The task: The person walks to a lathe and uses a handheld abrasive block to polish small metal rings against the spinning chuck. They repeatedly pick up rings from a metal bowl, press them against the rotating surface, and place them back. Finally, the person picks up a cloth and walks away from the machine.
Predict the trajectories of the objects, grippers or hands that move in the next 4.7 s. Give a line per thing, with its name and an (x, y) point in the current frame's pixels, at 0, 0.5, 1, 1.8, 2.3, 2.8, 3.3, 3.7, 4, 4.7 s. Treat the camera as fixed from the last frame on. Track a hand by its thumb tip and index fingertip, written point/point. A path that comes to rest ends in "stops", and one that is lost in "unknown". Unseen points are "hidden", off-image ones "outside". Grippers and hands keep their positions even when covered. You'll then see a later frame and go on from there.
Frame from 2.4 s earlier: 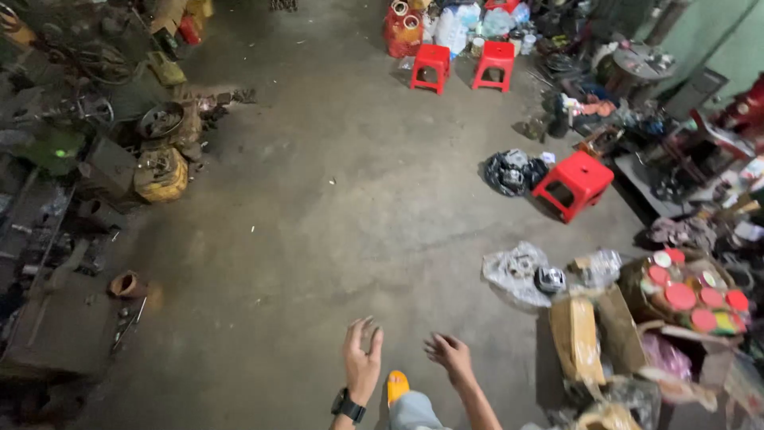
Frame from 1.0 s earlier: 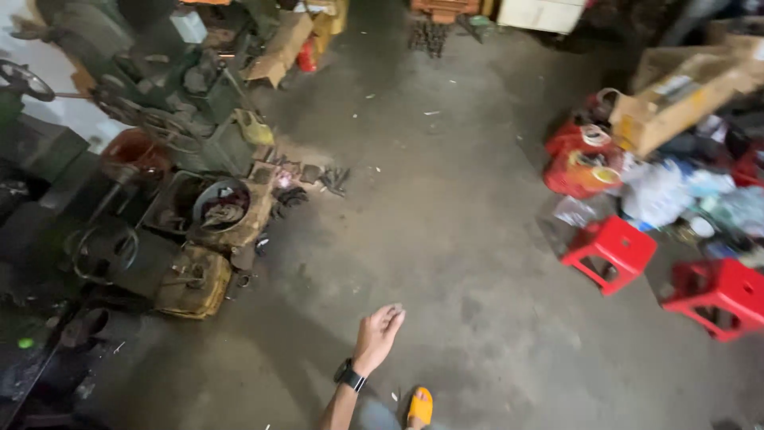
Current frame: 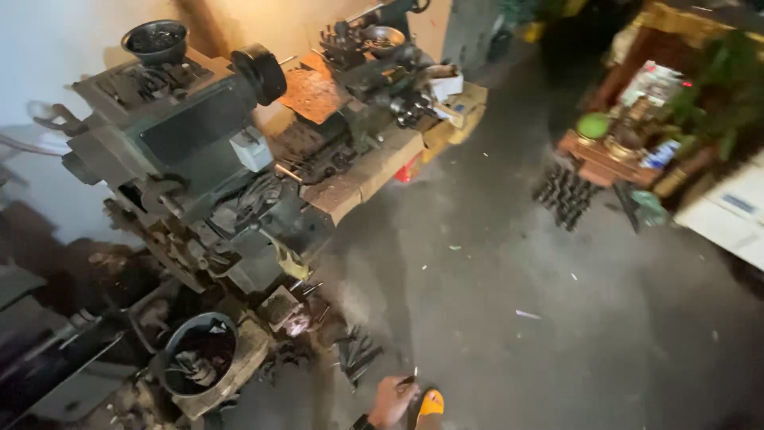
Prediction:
small metal ring: hidden hidden hidden hidden hidden hidden (383, 37) outside outside (326, 22)
left hand: (414, 382)/(417, 377) (420, 237)/(423, 239) (398, 129)/(396, 130) (264, 133)/(256, 141) (271, 155)/(272, 165) (346, 65)/(345, 70) (351, 80)/(348, 85) (351, 77)/(350, 82) (345, 75)/(346, 79) (327, 62)/(327, 63)

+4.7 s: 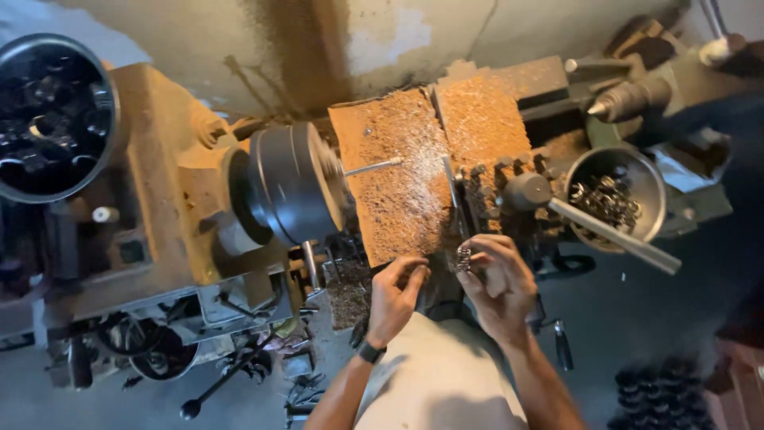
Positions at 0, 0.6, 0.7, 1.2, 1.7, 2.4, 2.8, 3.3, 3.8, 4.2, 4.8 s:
small metal ring: (464, 257) (400, 160) (398, 161) hidden hidden hidden (394, 154) hidden hidden hidden (393, 155)
left hand: (423, 268)/(425, 263) (398, 177)/(382, 148) (395, 175)/(385, 145) (390, 161)/(389, 146) stops
right hand: (458, 267)/(472, 240) (408, 162)/(414, 153) (401, 163)/(406, 153) (396, 159)/(390, 160) stops

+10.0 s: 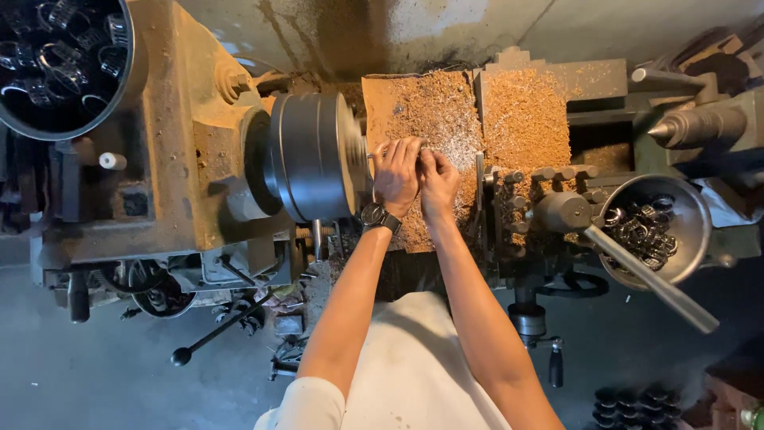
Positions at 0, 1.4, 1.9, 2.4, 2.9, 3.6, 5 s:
small metal ring: (424, 146) hidden (441, 209) (433, 220) (432, 209) (425, 151) (427, 148)
left hand: (419, 152)/(421, 137) (418, 149)/(419, 133) (412, 224)/(418, 220) (417, 217)/(431, 221) (430, 216)/(429, 211) (418, 156)/(421, 138) (421, 152)/(424, 135)
right hand: (426, 149)/(419, 150) (427, 141)/(416, 153) (434, 213)/(448, 193) (428, 230)/(441, 207) (441, 214)/(438, 201) (426, 155)/(424, 148) (431, 151)/(423, 150)

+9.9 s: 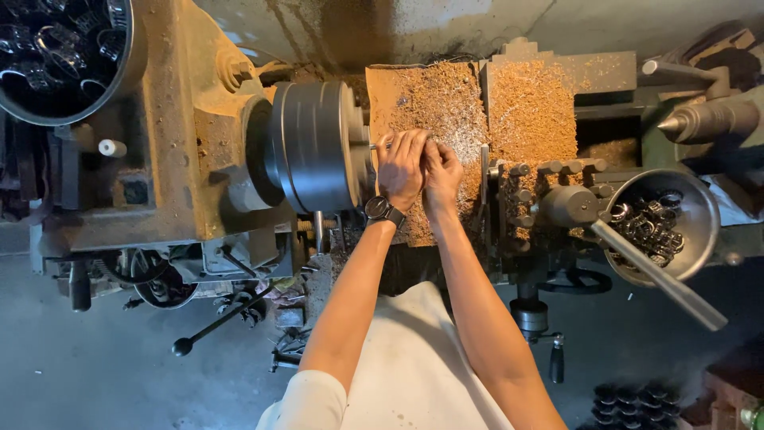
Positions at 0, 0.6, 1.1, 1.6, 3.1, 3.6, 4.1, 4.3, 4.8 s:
small metal ring: (431, 137) (433, 137) hidden hidden (450, 223) (441, 219) (445, 198) (448, 169) (431, 143)
left hand: (424, 144)/(425, 127) (424, 144)/(426, 126) (422, 143)/(425, 127) (422, 144)/(423, 124) (426, 226)/(435, 220) (425, 220)/(441, 222) (435, 212)/(439, 204) (431, 188)/(433, 165) (423, 151)/(429, 130)
right hand: (432, 143)/(425, 146) (432, 143)/(426, 142) (431, 138)/(422, 146) (429, 139)/(422, 146) (445, 231)/(462, 209) (437, 231)/(452, 207) (448, 208)/(449, 196) (453, 171)/(451, 164) (432, 148)/(430, 143)

